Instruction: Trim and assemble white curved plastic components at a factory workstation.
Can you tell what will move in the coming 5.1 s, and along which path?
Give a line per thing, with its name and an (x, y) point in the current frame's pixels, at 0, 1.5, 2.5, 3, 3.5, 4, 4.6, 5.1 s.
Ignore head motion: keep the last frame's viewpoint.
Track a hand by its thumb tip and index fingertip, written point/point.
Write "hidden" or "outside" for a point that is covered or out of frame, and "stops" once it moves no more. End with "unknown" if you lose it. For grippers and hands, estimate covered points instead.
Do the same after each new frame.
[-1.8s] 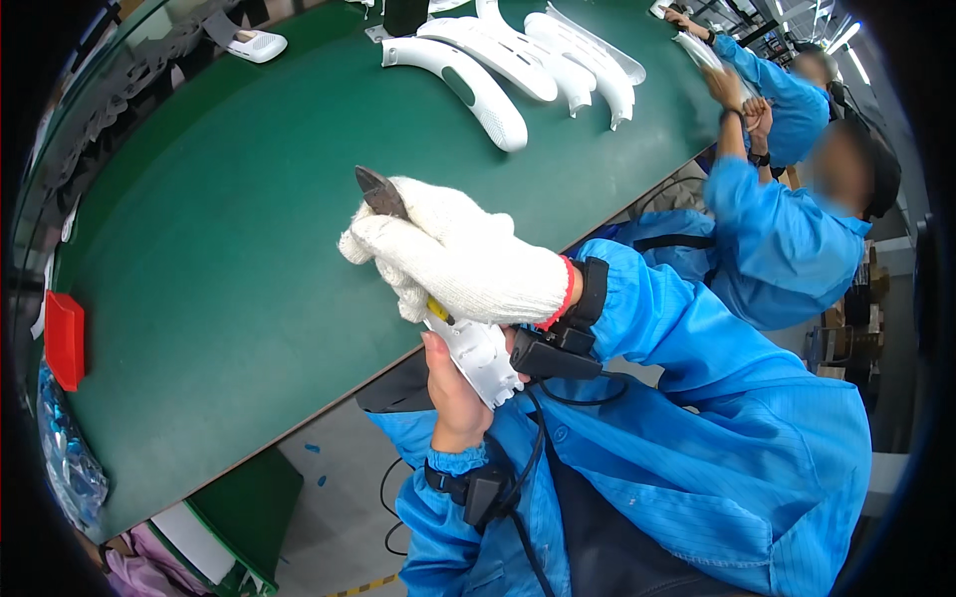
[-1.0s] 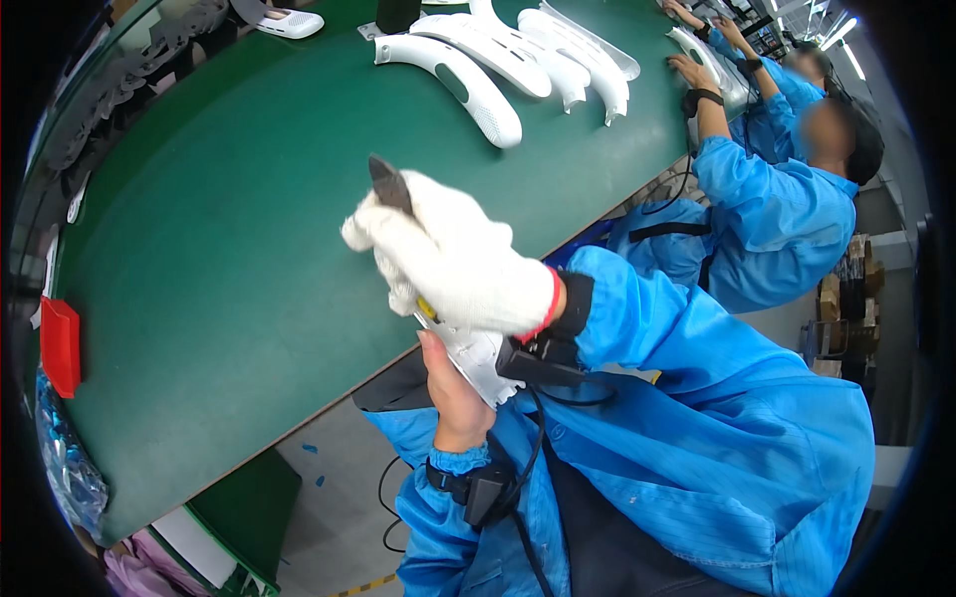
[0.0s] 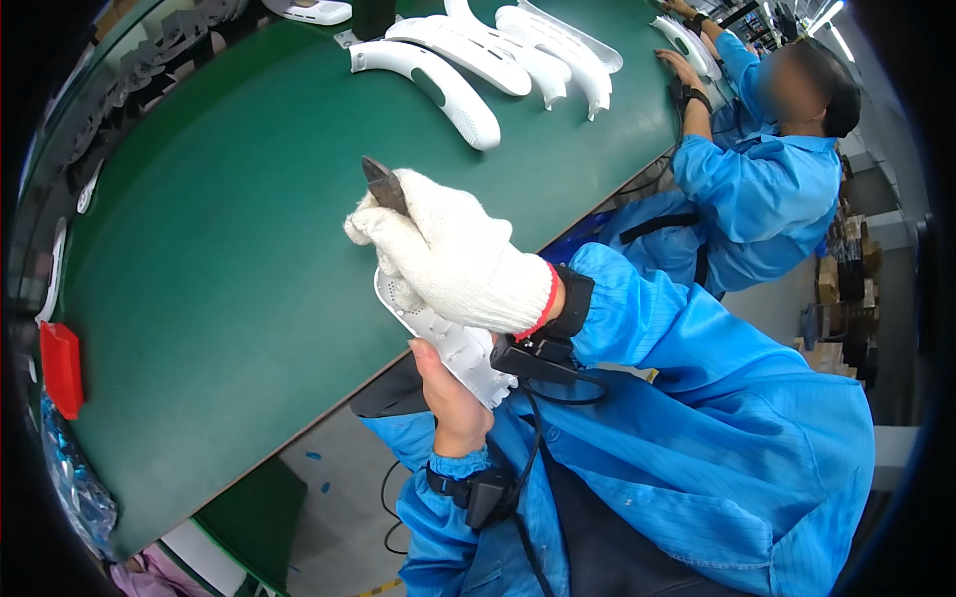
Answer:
yellow-handled cutting pliers: (400, 221) (435, 163) (430, 194) (454, 178) (453, 184) (456, 185) (476, 133) (465, 156)
white curved plastic shell with grille: (444, 331) (441, 296) (427, 286) (443, 273) (445, 273) (441, 271) (418, 254) (315, 17)
left hand: (403, 343)/(446, 291) (472, 342)/(488, 333) (461, 318)/(476, 306) (474, 306)/(497, 305) (476, 310)/(500, 311) (478, 308)/(498, 306) (422, 333)/(421, 320) (205, 138)/(207, 123)
right hand: (376, 213)/(381, 223) (408, 154)/(400, 176) (402, 185)/(396, 189) (425, 174)/(414, 193) (422, 177)/(425, 199) (425, 180)/(429, 199) (451, 119)/(441, 144) (437, 139)/(426, 164)

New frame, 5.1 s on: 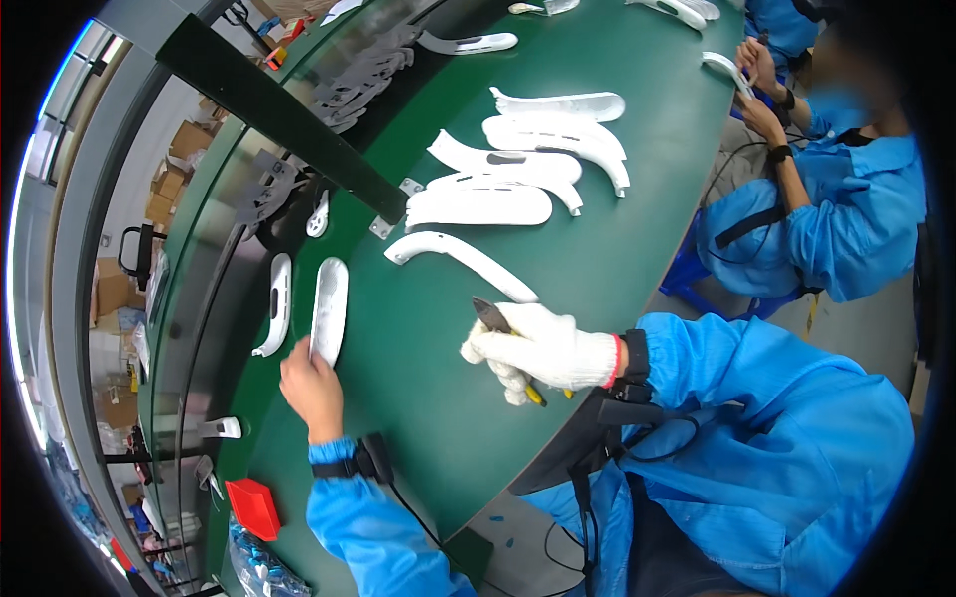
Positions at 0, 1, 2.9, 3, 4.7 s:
yellow-handled cutting pliers: (509, 340) (508, 340) (485, 427) (486, 424) (468, 421)
white curved plastic shell with grille: (329, 312) (345, 219) hidden hidden hidden
white curved plastic shell with oval slot: (279, 304) (288, 284) (536, 440) (537, 439) (542, 450)
left hand: (314, 356)/(308, 342) (287, 319)/(274, 314) (519, 452)/(540, 409) (519, 452)/(541, 409) (516, 459)/(552, 421)
right hand: (480, 343)/(482, 360) (483, 339)/(484, 358) (456, 441)/(461, 440) (456, 439)/(462, 438) (437, 430)/(452, 433)

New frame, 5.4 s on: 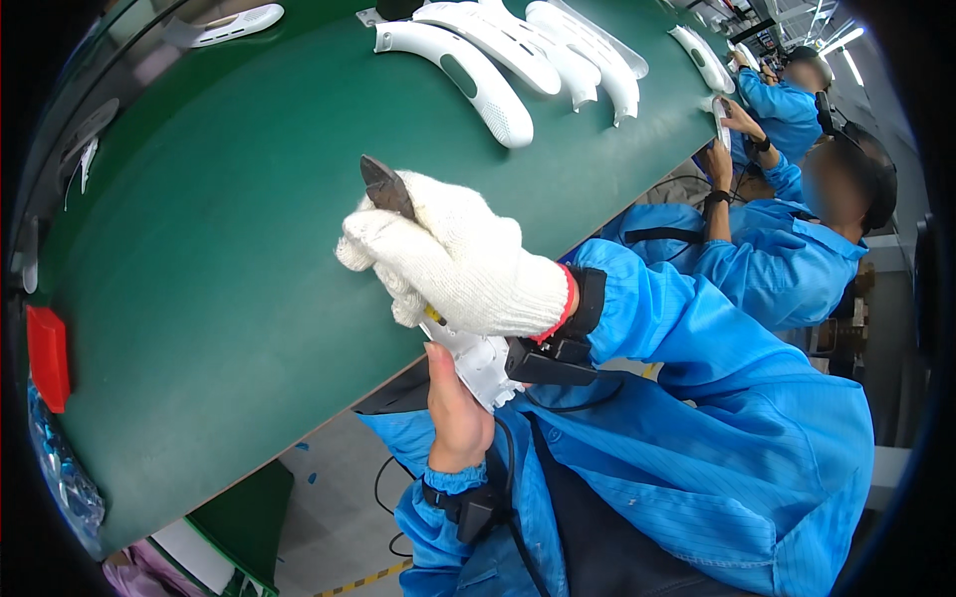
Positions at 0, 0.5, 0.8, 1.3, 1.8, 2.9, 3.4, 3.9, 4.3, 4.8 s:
yellow-handled cutting pliers: (403, 224) (418, 206) (449, 188) (443, 187) (453, 251) (486, 158) (503, 198) (486, 206) (494, 207) (485, 208)
white curved plastic shell with oval slot: (454, 337) (454, 329) (462, 317) (460, 321) (456, 329) (470, 298) (459, 275) (452, 282) stops
left hand: (424, 343)/(462, 305) (424, 341)/(459, 297) (436, 335)/(473, 292) (440, 339)/(464, 293) (446, 341)/(464, 302) (495, 344)/(508, 334) (491, 314)/(510, 307) (489, 328)/(499, 311) (478, 326)/(500, 322) (479, 326)/(502, 324)
right hand: (358, 217)/(370, 246) (383, 202)/(386, 235) (411, 177)/(410, 211) (406, 179)/(406, 207) (408, 230)/(409, 222) (462, 122)/(435, 160) (468, 173)/(459, 215) (447, 193)/(446, 219) (456, 190)/(446, 228) (449, 195)/(446, 230)

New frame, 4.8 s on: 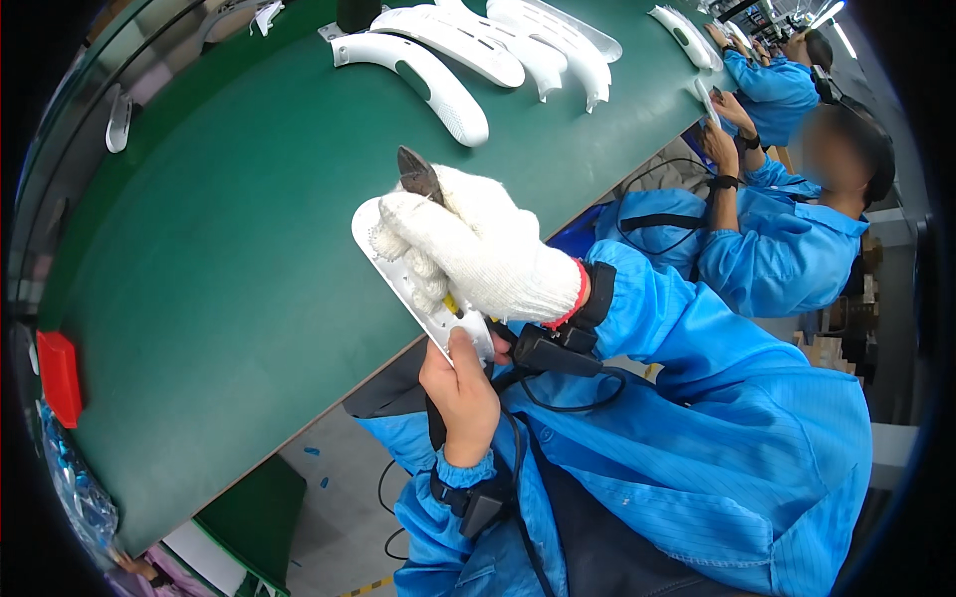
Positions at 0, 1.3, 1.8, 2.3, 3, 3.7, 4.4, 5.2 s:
yellow-handled cutting pliers: (433, 210) (511, 181) (558, 183) (527, 179) (464, 195) (457, 211) (458, 202) (465, 190)
white curved plastic shell with oval slot: (424, 284) (438, 274) (448, 271) (435, 261) (229, 163) (262, 3) stops
white curved plastic shell with grille: (118, 122) (118, 122) (118, 122) (118, 122) (118, 122) (118, 122) (207, 21) (355, 322)
left hand: (456, 328)/(481, 325) (406, 360)/(395, 280) (401, 348)/(430, 278) (399, 323)/(407, 267) (186, 227)/(196, 188) (248, 50)/(272, 15) (134, 62)/(139, 42) (295, 312)/(261, 286)
right hand: (391, 202)/(400, 236) (477, 195)/(442, 177) (521, 203)/(484, 175) (496, 181)/(460, 169) (425, 189)/(407, 200) (427, 213)/(401, 218) (425, 205)/(404, 209) (437, 187)/(408, 184)

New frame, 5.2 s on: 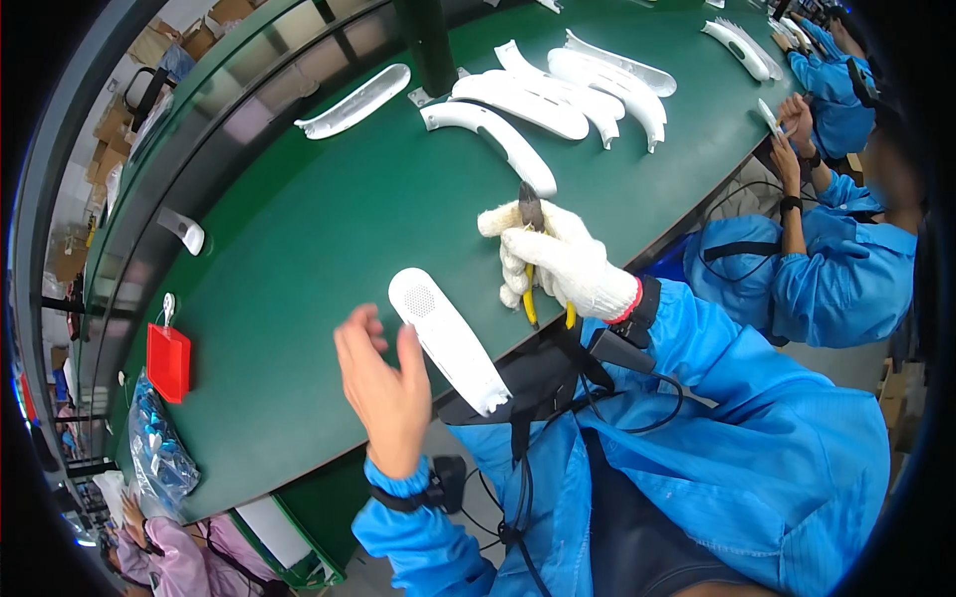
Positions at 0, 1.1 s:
yellow-handled cutting pliers: (536, 239) (525, 293)
white curved plastic shell with grille: (450, 340) (497, 363)
left hand: (403, 331)/(375, 310) (458, 377)/(533, 354)
right hand: (513, 238)/(492, 234) (499, 295)/(483, 295)

